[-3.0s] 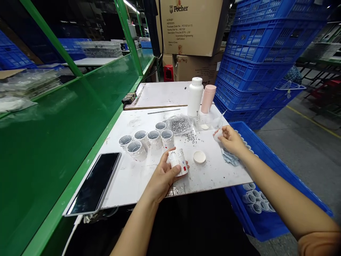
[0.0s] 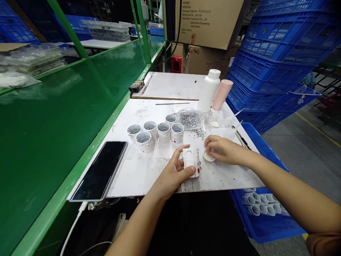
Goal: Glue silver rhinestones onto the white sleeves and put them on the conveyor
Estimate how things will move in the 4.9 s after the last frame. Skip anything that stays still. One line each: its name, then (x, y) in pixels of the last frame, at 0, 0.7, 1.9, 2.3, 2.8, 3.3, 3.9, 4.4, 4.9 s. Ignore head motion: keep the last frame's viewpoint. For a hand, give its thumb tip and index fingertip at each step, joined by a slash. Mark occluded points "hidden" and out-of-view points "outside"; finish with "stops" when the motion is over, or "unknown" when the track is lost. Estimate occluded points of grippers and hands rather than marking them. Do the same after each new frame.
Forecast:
white cylindrical sleeve: (191, 162) (190, 160) (189, 156) (190, 156) (190, 157) (186, 154) stops
left hand: (197, 167)/(189, 145) (195, 163)/(188, 145) (197, 171)/(184, 148) (195, 173)/(187, 154) (195, 173)/(188, 155) (194, 166)/(178, 143) stops
right hand: (210, 153)/(210, 156) (211, 151)/(211, 154) (198, 156)/(198, 159) (199, 159)/(204, 159) (199, 159)/(204, 160) (227, 137)/(225, 139) (215, 138)/(214, 140) (214, 148)/(214, 151) (216, 145)/(214, 148)

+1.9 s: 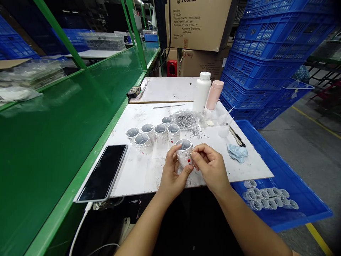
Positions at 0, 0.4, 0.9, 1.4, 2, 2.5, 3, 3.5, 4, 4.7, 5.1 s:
left hand: (192, 167)/(180, 146) (191, 169)/(182, 151) (191, 170)/(183, 153) (189, 162)/(173, 142) (189, 162)/(174, 141) (190, 162)/(176, 142) stops
right hand: (192, 153)/(192, 156) (192, 155)/(198, 155) (192, 155)/(197, 156) (218, 134)/(217, 136) (211, 136)/(209, 138) (210, 146)/(210, 149) (211, 143)/(210, 145) (211, 141)/(211, 144) (210, 143)/(210, 146) (206, 151)/(206, 155) (206, 150)/(206, 154)

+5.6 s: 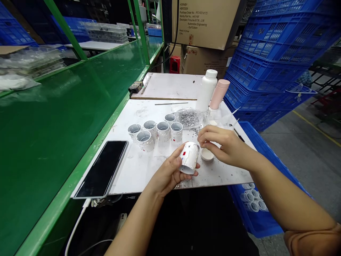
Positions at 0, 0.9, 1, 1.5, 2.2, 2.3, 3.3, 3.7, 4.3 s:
white cylindrical sleeve: (190, 157) (185, 159) (185, 159) (186, 158) (185, 157) (185, 157) (186, 157) (190, 158) (185, 152)
left hand: (182, 156)/(188, 145) (175, 149)/(190, 152) (177, 150)/(191, 152) (178, 151)/(191, 151) (175, 152)/(189, 147) (175, 152)/(189, 147) (178, 156)/(189, 144) (183, 158)/(191, 147) (188, 156)/(190, 153)
right hand: (206, 145)/(202, 150) (200, 150)/(200, 153) (200, 151)/(201, 153) (200, 149)/(202, 152) (197, 148)/(195, 144) (197, 149)/(194, 145) (196, 147)/(194, 142) (196, 147)/(199, 149) (210, 136)/(207, 138)

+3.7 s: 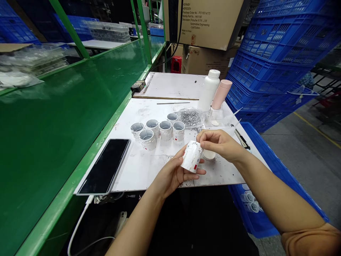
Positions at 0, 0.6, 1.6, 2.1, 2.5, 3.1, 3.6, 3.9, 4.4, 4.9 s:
white cylindrical sleeve: (192, 156) (187, 151) (188, 152) (188, 152) (189, 152) (189, 152) (190, 152) (191, 154) stops
left hand: (186, 156)/(193, 146) (190, 155)/(192, 152) (191, 156)/(193, 154) (190, 156)/(192, 152) (191, 156)/(193, 153) (191, 156)/(192, 154) (191, 156)/(192, 146) (192, 161)/(185, 140) (194, 165)/(184, 138) (196, 168)/(185, 138)
right hand: (198, 145)/(202, 148) (212, 136)/(208, 137) (211, 139)/(210, 141) (210, 140)/(210, 142) (213, 148)/(212, 150) (211, 151)/(211, 154) (214, 143)/(214, 145) (203, 145)/(205, 149) (200, 153)/(202, 155) (201, 156)/(207, 157)

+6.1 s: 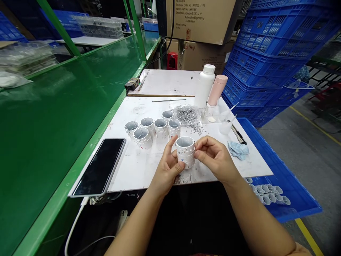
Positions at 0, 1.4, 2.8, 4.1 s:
left hand: (186, 162)/(177, 136) (182, 155)/(174, 138) (186, 159)/(180, 139) (187, 159)/(181, 139)
right hand: (193, 153)/(197, 152) (214, 133)/(209, 132) (213, 135)/(210, 136) (207, 137)/(206, 138)

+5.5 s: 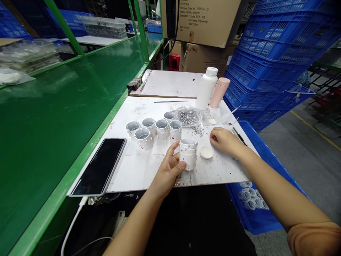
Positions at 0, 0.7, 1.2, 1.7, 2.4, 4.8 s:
left hand: (188, 162)/(182, 141) (188, 160)/(182, 140) (182, 155)/(181, 141) (186, 154)/(181, 144) (181, 150)/(186, 144) unknown
right hand: (215, 139)/(213, 142) (209, 149)/(208, 153) (210, 148)/(210, 151) (211, 145)/(209, 150) (199, 149)/(198, 154) (237, 139)/(238, 131)

